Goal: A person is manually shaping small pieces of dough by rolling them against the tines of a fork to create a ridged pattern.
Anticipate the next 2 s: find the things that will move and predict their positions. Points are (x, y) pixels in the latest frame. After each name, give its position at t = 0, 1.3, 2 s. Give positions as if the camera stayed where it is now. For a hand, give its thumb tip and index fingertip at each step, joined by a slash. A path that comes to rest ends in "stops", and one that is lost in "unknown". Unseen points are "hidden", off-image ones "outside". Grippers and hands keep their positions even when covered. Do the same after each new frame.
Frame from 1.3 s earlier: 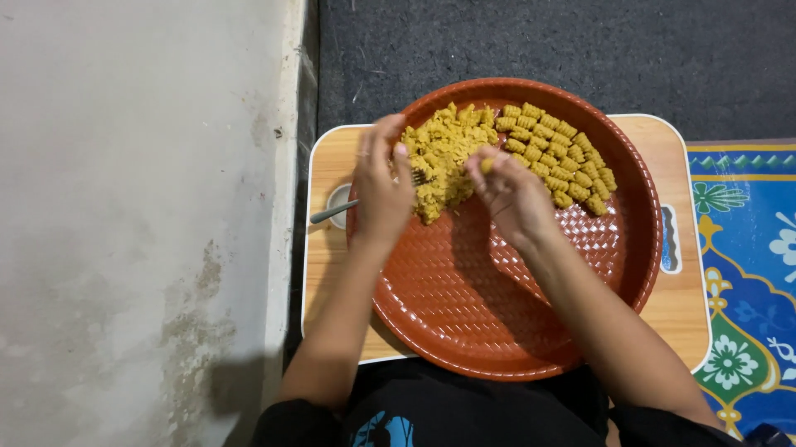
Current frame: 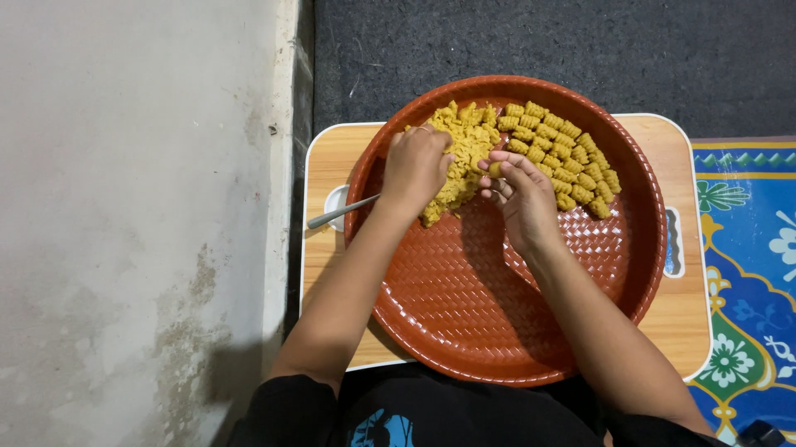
small yellow dough piece: (495, 170) hidden (457, 184)
left hand: (449, 159)/(447, 148) (433, 191)/(440, 187) (448, 178)/(453, 167)
right hand: (503, 165)/(494, 155) (474, 182)/(467, 178) (462, 188)/(461, 174)

